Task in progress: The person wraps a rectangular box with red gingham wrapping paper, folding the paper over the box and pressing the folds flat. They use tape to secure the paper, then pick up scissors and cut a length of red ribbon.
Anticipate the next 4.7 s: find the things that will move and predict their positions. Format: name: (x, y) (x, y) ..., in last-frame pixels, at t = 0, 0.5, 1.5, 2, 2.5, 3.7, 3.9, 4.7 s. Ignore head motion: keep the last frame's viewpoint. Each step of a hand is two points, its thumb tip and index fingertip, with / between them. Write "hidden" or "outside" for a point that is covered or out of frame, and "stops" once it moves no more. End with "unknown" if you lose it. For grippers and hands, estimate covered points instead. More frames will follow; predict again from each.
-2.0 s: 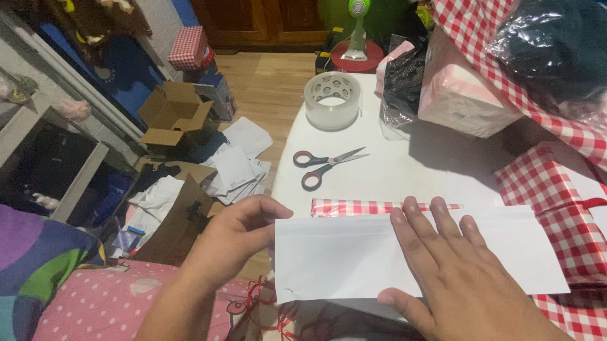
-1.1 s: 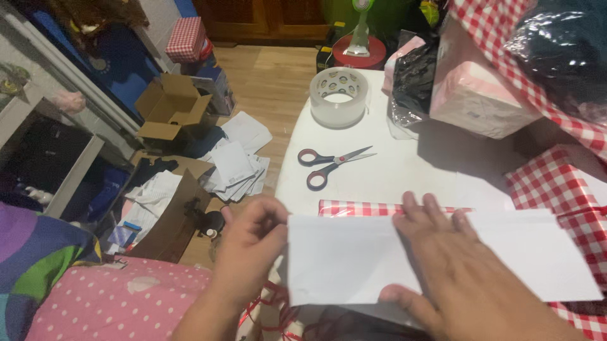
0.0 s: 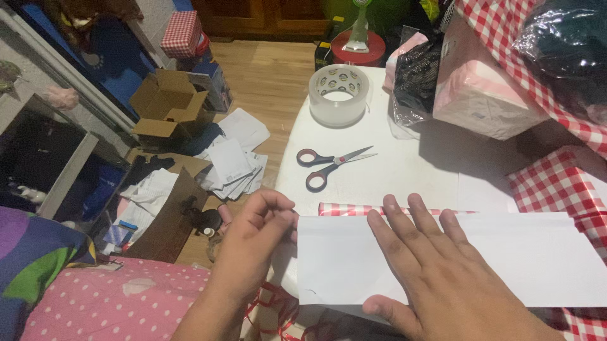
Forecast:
pleated white paper sheet: (446, 260) (453, 258) (461, 260) (460, 261) (449, 260) (434, 253) (439, 258) (430, 262)
left hand: (290, 215)/(291, 206) (315, 214)/(310, 199) (304, 209)/(298, 211) (319, 216)/(308, 225) (317, 207)/(321, 225) (302, 195)/(283, 195) (393, 251)/(386, 210) (415, 274)/(410, 215)
right hand: (369, 302)/(384, 215) (374, 299)/(386, 216) (396, 285)/(387, 218) (397, 287)/(387, 220) (391, 286)/(392, 221) (458, 280)/(466, 218) (460, 279)/(469, 216) (448, 285)/(455, 225)

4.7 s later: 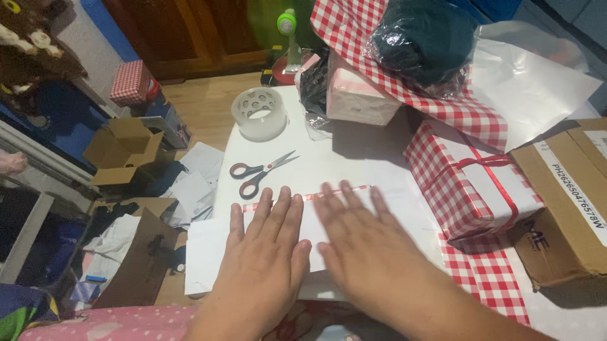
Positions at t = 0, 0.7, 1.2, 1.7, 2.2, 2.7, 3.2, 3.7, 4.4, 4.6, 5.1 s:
pleated white paper sheet: (311, 235) (314, 233) (313, 232) (301, 232) (310, 231) (311, 230) (308, 231) (299, 185) (304, 225) (306, 227) (302, 220)
left hand: (304, 247)/(294, 200) (302, 246)/(292, 199) (309, 240)/(298, 196) (266, 245)/(246, 203) (253, 243)/(236, 207) (250, 245)/(233, 204) (206, 261)/(194, 238) (181, 220)/(179, 195) (202, 220)/(201, 201) (206, 218)/(205, 197) (202, 212)/(205, 199)
right hand: (325, 250)/(324, 200) (375, 224)/(382, 186) (345, 261)/(332, 201) (320, 266)/(315, 207) (366, 216)/(367, 184) (385, 211)/(368, 186) (410, 243)/(403, 212) (419, 177)/(407, 155) (396, 214)/(395, 189) (400, 202)/(392, 179) (391, 202)/(406, 146)

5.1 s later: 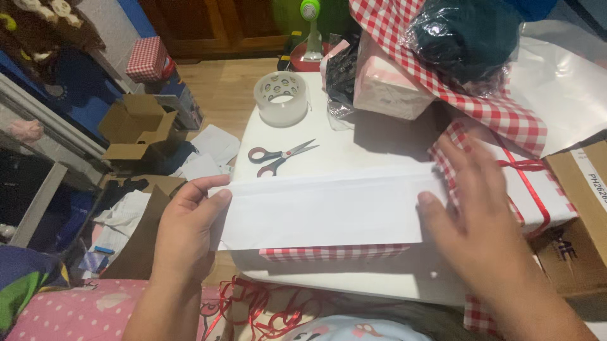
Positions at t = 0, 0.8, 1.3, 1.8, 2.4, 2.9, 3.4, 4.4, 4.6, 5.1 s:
pleated white paper sheet: (324, 208) (327, 215) (326, 220) (321, 217) (318, 224) (322, 225) (329, 227) stops
left hand: (225, 192)/(228, 180) (266, 211)/(265, 173) (312, 237)/(296, 186) (308, 234)/(296, 186) (295, 242)/(288, 193) (222, 238)/(204, 207) (215, 252)/(199, 247) (220, 239)/(223, 227) (217, 241)/(222, 227) (218, 239)/(222, 233)
right hand: (424, 196)/(446, 139) (349, 245)/(356, 185) (353, 252)/(357, 191) (342, 237)/(337, 186) (334, 265)/(323, 197) (388, 259)/(379, 226) (464, 266)/(455, 250) (436, 227)/(433, 210) (449, 225)/(440, 215) (440, 231)/(436, 214)

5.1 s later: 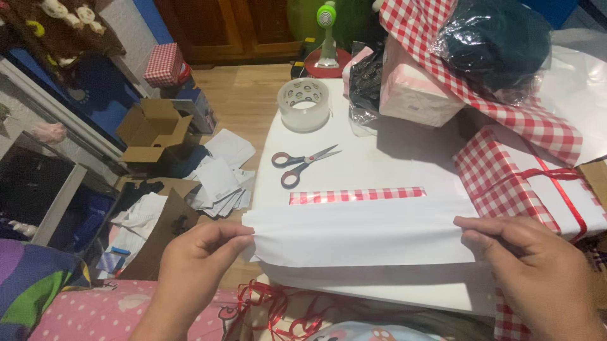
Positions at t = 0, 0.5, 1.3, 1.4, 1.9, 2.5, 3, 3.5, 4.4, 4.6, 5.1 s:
pleated white paper sheet: (357, 232) (358, 237) (360, 238) (360, 240) (357, 231) (352, 181) (373, 196) (363, 205) (353, 210) (355, 212) (352, 208)
left hand: (245, 241)/(247, 235) (322, 252)/(319, 221) (342, 261)/(335, 224) (339, 264)/(333, 227) (313, 294)/(319, 303) (338, 200)/(346, 177) (354, 186)/(368, 149) (259, 189)/(251, 196) (246, 206)/(249, 195) (250, 211)/(254, 201) (267, 206)/(262, 187)
right hand: (469, 239)/(464, 222) (461, 240)/(463, 226) (395, 261)/(391, 223) (394, 257)/(393, 215) (401, 242)/(394, 209) (412, 300)/(391, 262) (403, 249)/(384, 214) (479, 211)/(471, 180) (463, 222)/(457, 205) (460, 218)/(457, 200) (463, 223)/(455, 211)

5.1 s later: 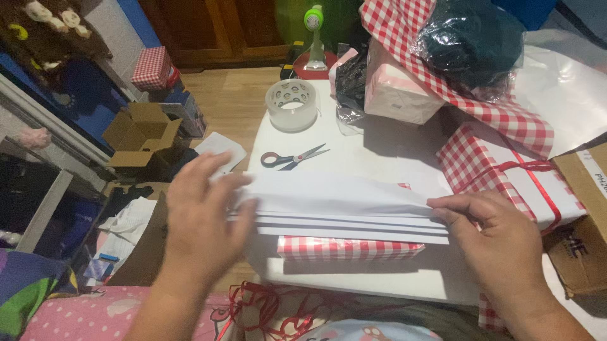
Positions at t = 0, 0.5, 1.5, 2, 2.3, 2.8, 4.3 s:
left hand: (254, 205)/(249, 186) (337, 227)/(338, 203) (304, 237)/(321, 211) (285, 234)/(303, 215) (279, 236)/(295, 227) (271, 234)/(290, 215) (247, 218)/(247, 210)
right hand: (444, 217)/(438, 206) (442, 214)/(436, 203) (395, 230)/(379, 210) (404, 240)/(374, 211) (404, 238)/(379, 219) (404, 239)/(375, 216) (414, 239)/(390, 217)

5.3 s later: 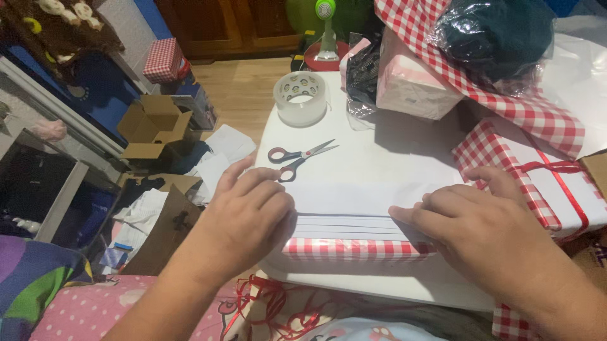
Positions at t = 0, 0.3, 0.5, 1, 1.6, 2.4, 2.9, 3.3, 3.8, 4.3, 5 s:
pleated white paper sheet: (355, 211) (355, 211) (356, 211) (354, 211) (354, 213) (356, 208) (356, 216) (336, 212) (323, 213) (321, 215) (370, 215)
left hand: (289, 215)/(286, 207) (276, 219)/(277, 205) (274, 221)/(274, 209) (252, 225)/(246, 210) (323, 244)/(344, 207) (375, 268)/(368, 214) (364, 264)/(363, 214) (350, 260)/(351, 207) (348, 263)/(342, 207) (347, 261)/(340, 209) (401, 283)/(381, 216)
right hand: (425, 242)/(401, 216) (424, 245)/(400, 214) (428, 241)/(402, 215) (425, 240)/(400, 217) (416, 242)/(387, 217) (382, 274)/(385, 215) (440, 269)/(434, 216) (416, 263)/(410, 211) (365, 265)/(373, 204) (435, 252)/(444, 207) (494, 226)/(505, 185)

